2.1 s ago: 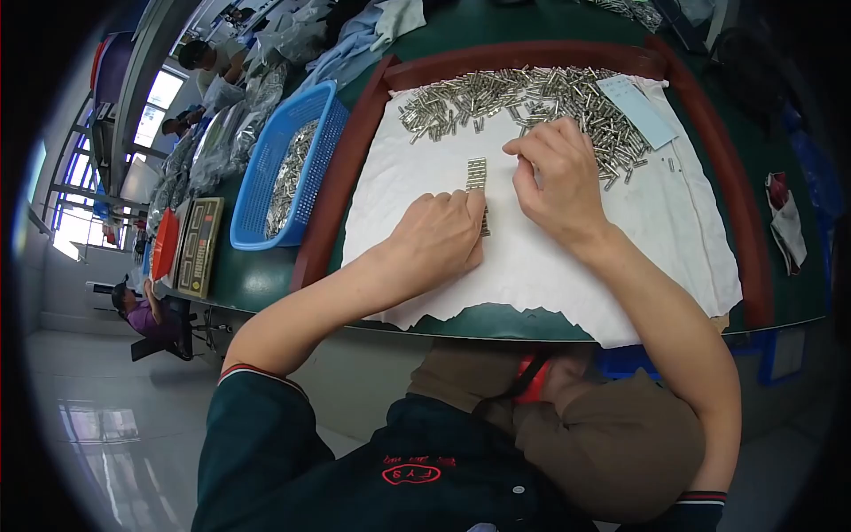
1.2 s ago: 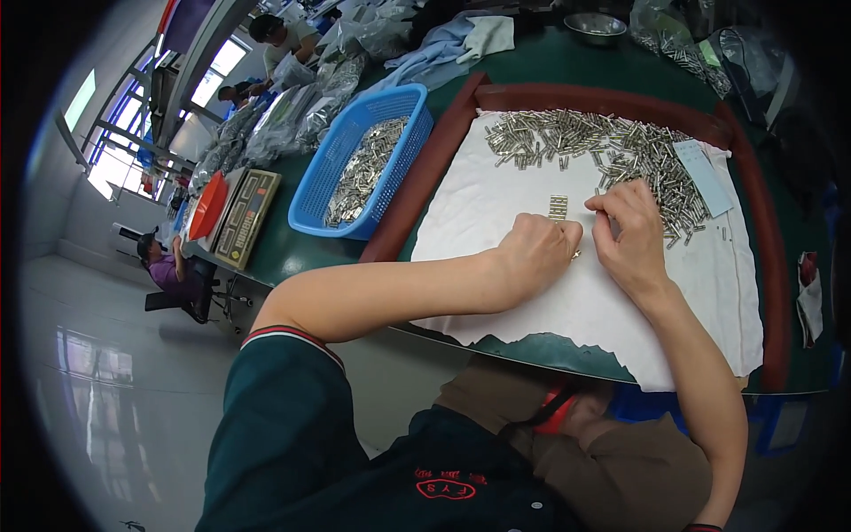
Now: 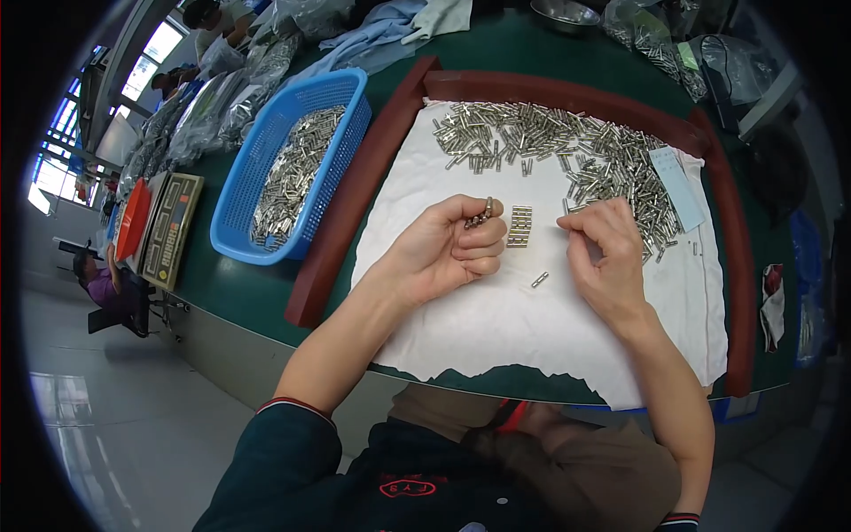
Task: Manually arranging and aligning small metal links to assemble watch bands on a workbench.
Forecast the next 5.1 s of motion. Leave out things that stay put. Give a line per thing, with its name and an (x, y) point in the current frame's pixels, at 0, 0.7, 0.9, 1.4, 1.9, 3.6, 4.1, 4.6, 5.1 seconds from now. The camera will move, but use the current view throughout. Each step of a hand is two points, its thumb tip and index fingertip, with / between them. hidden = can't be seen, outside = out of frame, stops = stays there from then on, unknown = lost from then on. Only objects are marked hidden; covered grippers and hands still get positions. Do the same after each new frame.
bunch of small metal links: (481, 214) (492, 240) (511, 269) (297, 196) hidden hidden hidden hidden hidden
bunch of small metal links: (520, 226) (520, 226) (520, 226) (520, 226) (520, 226) hidden hidden (543, 202) (560, 253)
single metal link: (540, 279) (532, 259) (531, 269) hidden hidden hidden hidden hidden hidden
left hand: (483, 205)/(480, 217) (486, 215)/(507, 237) (507, 220)/(527, 262) (290, 159)/(317, 184) (383, 211)/(385, 189) (506, 220)/(506, 205) (507, 219)/(509, 200) (542, 209)/(532, 226) (561, 250)/(562, 266)
right hand: (576, 237)/(564, 226) (537, 274)/(541, 265) (536, 274)/(532, 256) (571, 254)/(556, 233) (579, 236)/(565, 222) unknown

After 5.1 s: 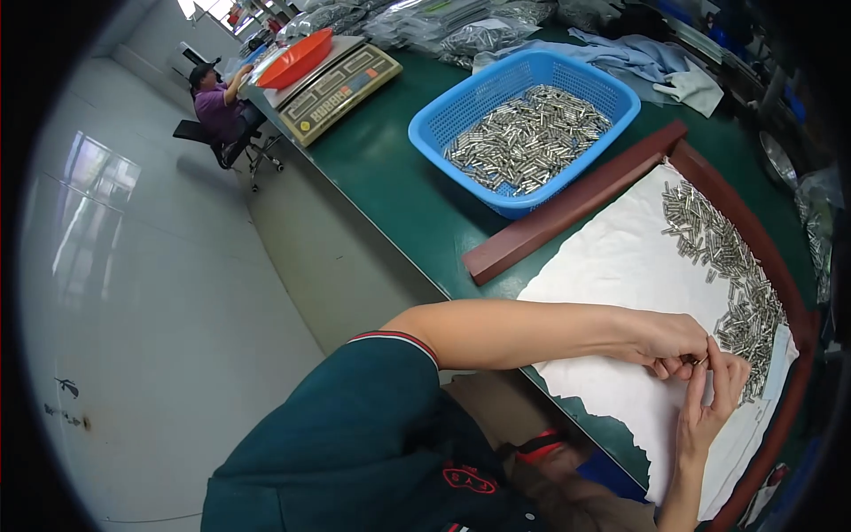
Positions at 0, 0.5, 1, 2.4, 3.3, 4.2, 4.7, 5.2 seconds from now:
bunch of small metal links: (695, 360) (685, 320) hidden hidden hidden hidden hidden hidden
left hand: (699, 359)/(693, 372) (697, 309)/(700, 332) (557, 120)/(556, 113) (614, 508)/(690, 463) outside (663, 336)/(691, 300) (663, 319)/(681, 285) (666, 329)/(684, 292)
right hand: (698, 371)/(706, 341) (714, 364)/(731, 331) (711, 363)/(721, 341) unknown

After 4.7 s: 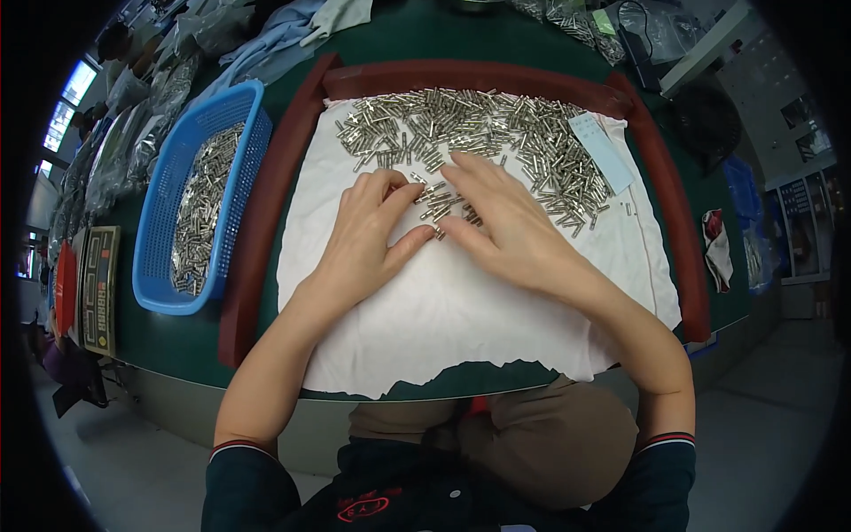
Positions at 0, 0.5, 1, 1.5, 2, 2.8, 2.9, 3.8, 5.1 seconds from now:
row of small metal links: (441, 203) (449, 206) (445, 205) (434, 219) (439, 222) (438, 227) (438, 230) (439, 223) (442, 241)
left hand: (422, 235)/(412, 191) (434, 239)/(422, 194) (449, 295)/(464, 257) (423, 378)/(436, 337) (409, 263)/(405, 252) (410, 257)/(403, 249) (418, 278)/(405, 270) (404, 231)/(407, 220) (411, 231)/(419, 218)
right hand: (440, 230)/(449, 173) (484, 236)/(476, 199) (477, 234)/(483, 219) (442, 259)/(448, 244) (454, 259)/(463, 245) (468, 245)/(471, 240) (464, 260)/(472, 254) (467, 227)/(463, 220) (465, 225)/(466, 222)

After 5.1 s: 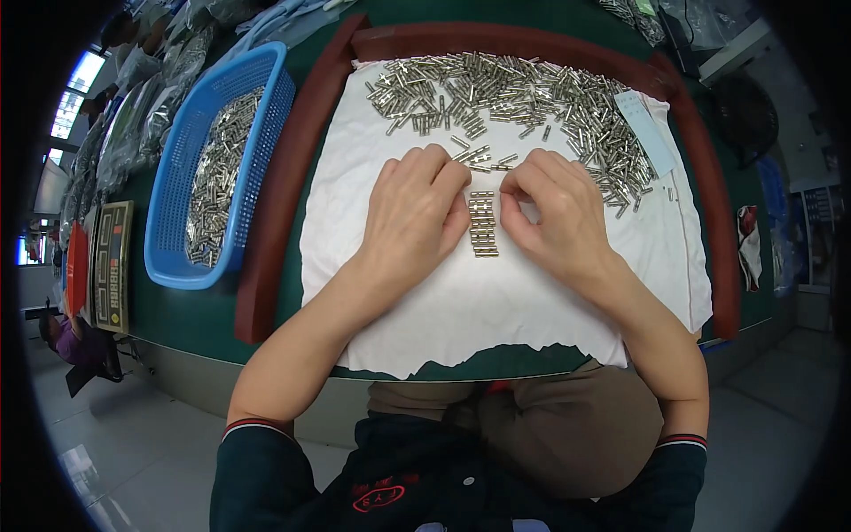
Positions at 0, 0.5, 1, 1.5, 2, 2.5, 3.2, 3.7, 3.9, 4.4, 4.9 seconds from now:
left hand: (448, 201)/(458, 187) (454, 178)/(459, 154) (450, 166)/(455, 147) (454, 157)/(458, 147) (452, 167)/(464, 156) (452, 171)/(452, 164) (400, 359)/(389, 289) (415, 262)/(445, 242) (420, 270)/(459, 247) (423, 273)/(470, 244) (430, 279)/(468, 254)
right hand: (506, 197)/(508, 194) (510, 180)/(511, 174) (504, 151)/(500, 141) (488, 167)/(489, 166) (499, 174)/(502, 173) (501, 173)/(500, 171) (540, 297)/(532, 277) (529, 263)/(519, 249) (524, 271)/(511, 247) (523, 275)/(492, 243) (519, 285)/(498, 255)

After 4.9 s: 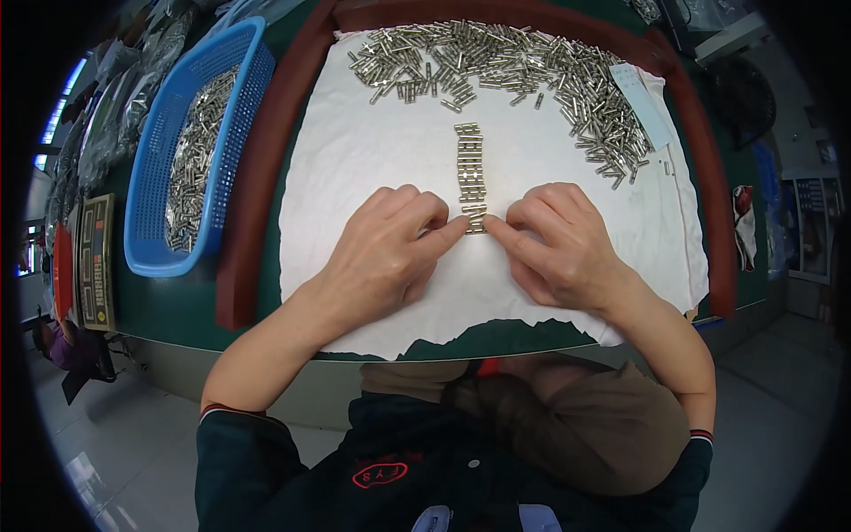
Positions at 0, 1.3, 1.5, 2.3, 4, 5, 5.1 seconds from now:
left hand: (418, 252)/(459, 224) (419, 253)/(456, 230) (414, 247)/(459, 228) (416, 231)/(459, 195) (403, 224)/(453, 182) (420, 202)/(454, 159) (419, 207)/(457, 160)
right hand: (512, 257)/(490, 224) (505, 251)/(489, 222) (508, 258)/(490, 227) (503, 251)/(481, 198) (505, 204)/(486, 185) (512, 187)/(483, 153) (511, 191)/(476, 156)

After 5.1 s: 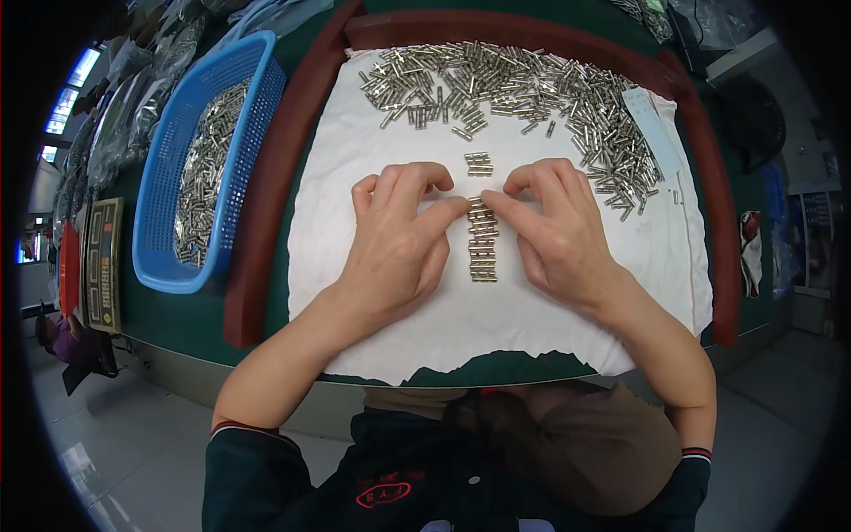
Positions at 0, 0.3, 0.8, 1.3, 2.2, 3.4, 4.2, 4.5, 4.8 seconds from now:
row of small metal links: (481, 221) (483, 220) (484, 224) (485, 229) (480, 228) (480, 206) stops
left hand: (429, 234)/(467, 188) (435, 217)/(457, 181) (425, 179)/(451, 146) (454, 186)/(472, 169) (448, 193)/(465, 174) (410, 170)/(425, 160) (441, 202)/(463, 195) (443, 210)/(467, 204) (443, 220)/(471, 213)
right hand: (520, 221)/(487, 186) (530, 213)/(491, 174) (515, 184)/(486, 161) (501, 190)/(500, 184) (509, 196)/(514, 191) (456, 217)/(490, 117) (538, 157)/(528, 142) stops

